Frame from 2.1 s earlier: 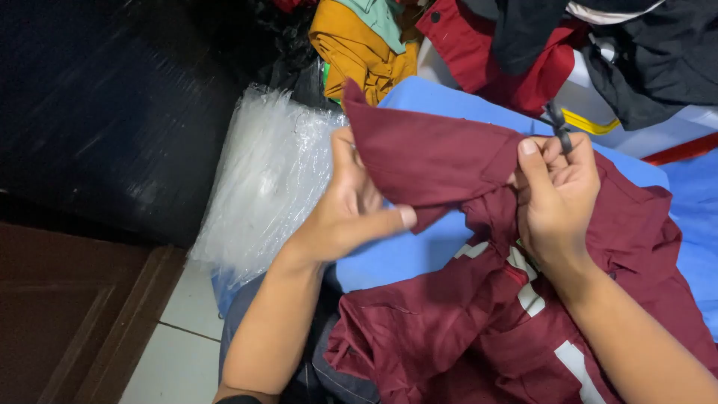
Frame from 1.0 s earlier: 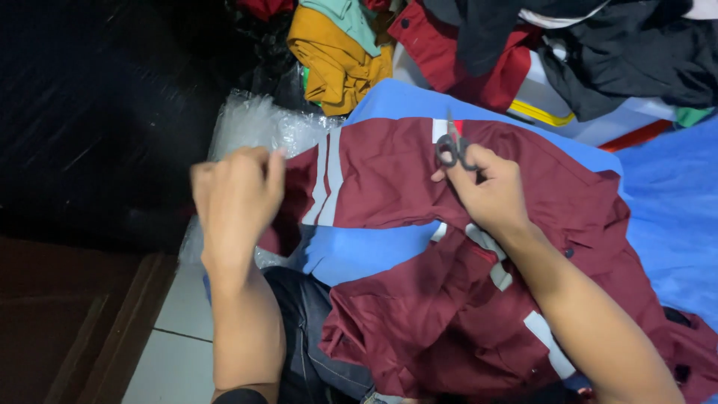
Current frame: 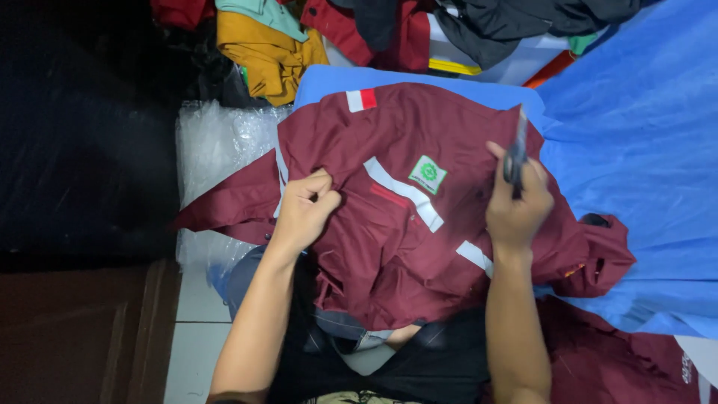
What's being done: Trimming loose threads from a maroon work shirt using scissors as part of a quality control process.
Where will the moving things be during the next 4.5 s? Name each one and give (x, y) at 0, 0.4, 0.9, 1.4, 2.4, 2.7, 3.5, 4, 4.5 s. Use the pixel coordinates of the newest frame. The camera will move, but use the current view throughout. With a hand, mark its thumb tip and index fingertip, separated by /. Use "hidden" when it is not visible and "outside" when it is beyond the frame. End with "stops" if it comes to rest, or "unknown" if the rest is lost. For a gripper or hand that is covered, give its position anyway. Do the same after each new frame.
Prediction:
maroon work shirt: (426, 219) (420, 222) (414, 222) (406, 215) (392, 233) (383, 251) (389, 262) (361, 259) (367, 263)
small black-handled scissors: (517, 155) (510, 185) (523, 171) (471, 133) (514, 122) stops
left hand: (336, 197)/(315, 210) (318, 190)/(303, 200) (303, 210)/(270, 152) (264, 208)/(245, 180) (257, 247)/(252, 272) (201, 232)/(193, 230) (302, 154)/(294, 155) (246, 146)/(259, 146) (374, 173)/(374, 153)
right hand: (505, 158)/(494, 153) (476, 203)/(505, 226) (504, 170)/(517, 202) (458, 146)/(478, 164) (530, 143)/(531, 142) (500, 183)/(502, 179) (547, 210)/(547, 201) (506, 215)/(516, 224) (477, 189)/(482, 184)

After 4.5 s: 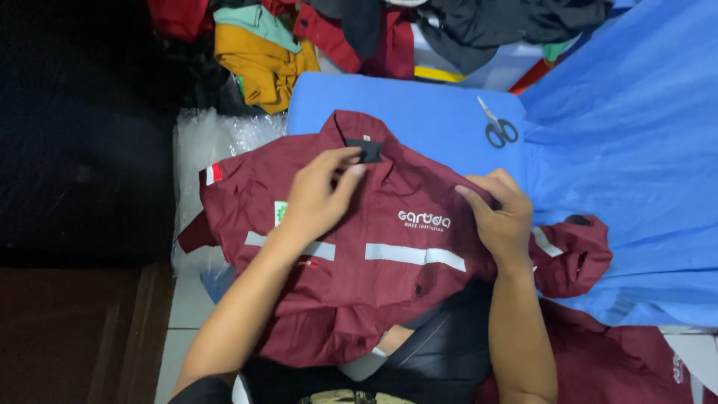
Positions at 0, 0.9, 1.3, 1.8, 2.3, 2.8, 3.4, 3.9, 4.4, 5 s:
maroon work shirt: (353, 256) (351, 249) (348, 250) (346, 251) (353, 256) (385, 262) (402, 273) (401, 268) (401, 279) (400, 244)
left hand: (359, 169)/(359, 150) (355, 140)/(347, 139) (380, 145)/(358, 132) (378, 155)/(367, 139) (373, 167)/(379, 154) (301, 161)/(278, 159) (310, 143)/(320, 159) (333, 170)/(323, 180) (296, 147)/(303, 161) (304, 112)/(294, 107)
right hand: (458, 184)/(463, 179) (455, 164)/(448, 170) (448, 172)/(452, 166) (442, 177)/(444, 167) (491, 167)/(490, 167) (492, 165)/(484, 177) (439, 180)/(458, 183) (438, 186)/(443, 159) (436, 163)/(436, 151) (414, 117)/(413, 129)

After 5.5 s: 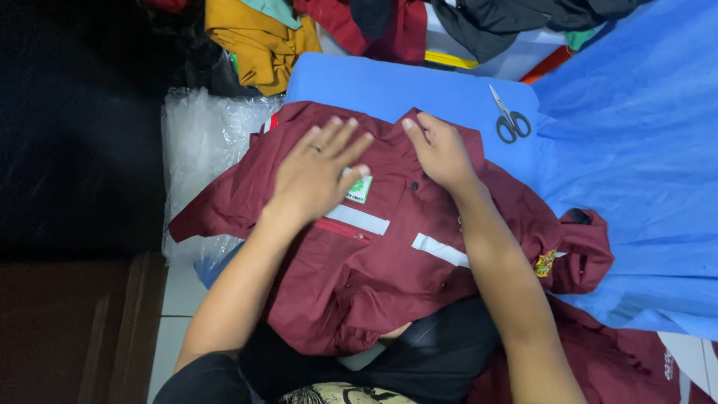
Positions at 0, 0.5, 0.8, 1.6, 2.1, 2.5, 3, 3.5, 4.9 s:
maroon work shirt: (398, 241) (398, 244) (397, 247) (387, 197) (393, 192) (392, 199) (368, 210) stops
small black-handled scissors: (509, 118) (509, 118) (509, 118) (509, 118) (509, 118) (509, 118) (509, 118) (509, 118) (490, 127)
left hand: (366, 169)/(369, 138) (340, 139)/(331, 100) (347, 140)/(322, 130) (356, 131)/(355, 106) (375, 168)/(362, 160) (406, 196)/(373, 175) (357, 196)/(339, 205) (355, 194)/(344, 204) (379, 200)/(391, 202)
right hand: (407, 124)/(415, 140) (497, 160)/(503, 161) (524, 219)/(536, 217) (469, 130)/(467, 118) (507, 177)/(527, 188) (513, 197)/(522, 218) (498, 226)/(499, 242) (513, 217)/(510, 217) (478, 117)/(483, 117)

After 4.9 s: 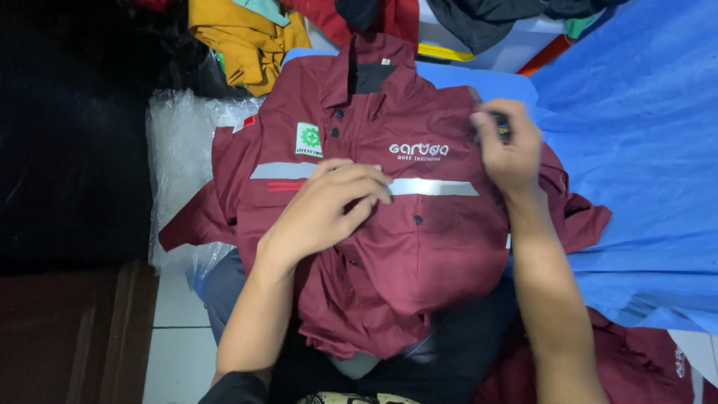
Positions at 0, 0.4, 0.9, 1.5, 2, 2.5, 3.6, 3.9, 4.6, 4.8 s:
maroon work shirt: (365, 208) (368, 205) (376, 215) (382, 214) (382, 207) (386, 210) (384, 208) (380, 208) (373, 207) (374, 209)
small black-handled scissors: (489, 121) (461, 128) (510, 169) (502, 182) (489, 237) (485, 239) (474, 236) (488, 238) (423, 225) (426, 226)
left hand: (374, 200)/(386, 202) (367, 212)/(384, 194) (373, 199)/(382, 200) (453, 222)/(463, 211) (449, 202)/(453, 207) (450, 192)/(454, 199) (452, 189)/(454, 197) (420, 166)/(392, 170) (380, 209)/(374, 203) (383, 199)/(374, 198)
right hand: (475, 112)/(481, 111) (461, 127)/(481, 126) (501, 179)/(519, 170) (499, 199)/(513, 187) (492, 261)/(512, 255) (489, 263)/(515, 264) (478, 256)/(505, 262) (484, 256)/(518, 268) (422, 240)/(457, 243) (424, 241)/(460, 242)

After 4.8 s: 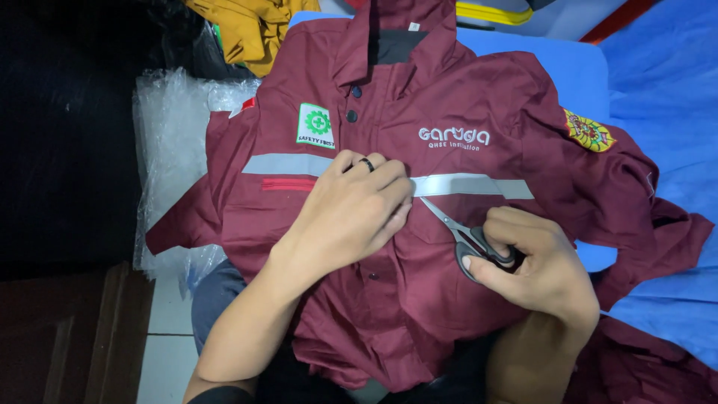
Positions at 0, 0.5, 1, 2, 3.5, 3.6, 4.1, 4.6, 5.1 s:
small black-handled scissors: (466, 236) (458, 239) (468, 236) (439, 247) (419, 246) (417, 245) (423, 246) (557, 211) (509, 177)
left hand: (410, 200)/(398, 199) (400, 191)/(401, 195) (411, 200)/(397, 199) (402, 193)/(401, 198) (403, 190)/(398, 193) (403, 189)/(399, 190) (403, 188)/(396, 192) (336, 141)/(317, 157) (463, 249)/(459, 210)
right hand: (464, 256)/(516, 261) (462, 263)/(519, 262) (468, 258)/(523, 261) (440, 262)/(485, 283) (419, 256)/(450, 282) (418, 253)/(448, 283) (423, 260)/(450, 286) (553, 232)/(574, 268) (497, 217)/(504, 196)

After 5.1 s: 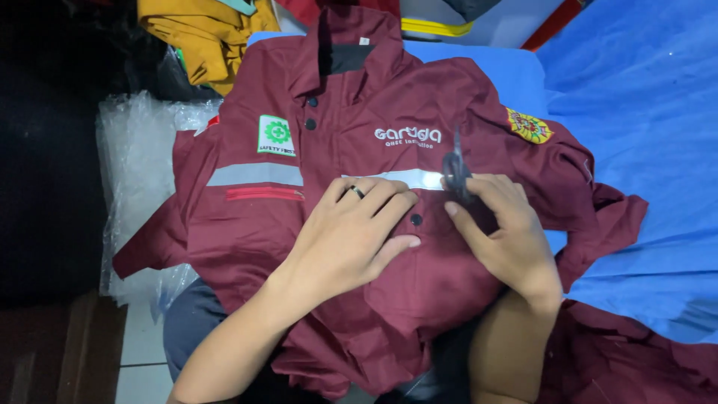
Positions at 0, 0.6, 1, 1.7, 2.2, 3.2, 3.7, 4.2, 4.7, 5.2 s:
small black-handled scissors: (457, 171) (420, 192) (425, 167) (446, 176) (489, 139) (484, 145) stops
left hand: (419, 239)/(412, 203) (405, 217)/(400, 219) (402, 212)/(407, 215) (399, 199)/(404, 201) (397, 241)/(398, 191) (428, 255)/(422, 258) (404, 204)/(393, 191) (388, 178)/(359, 209) (385, 177)/(375, 201) (386, 177)/(383, 174)
right hand: (451, 210)/(455, 189) (423, 223)/(437, 211) (410, 238)/(432, 184) (427, 223)/(454, 179) (492, 158)/(509, 160) (420, 171)/(424, 184) (445, 170)/(447, 168) (411, 250)/(424, 240) (408, 209)/(409, 187) (418, 192)/(415, 191)

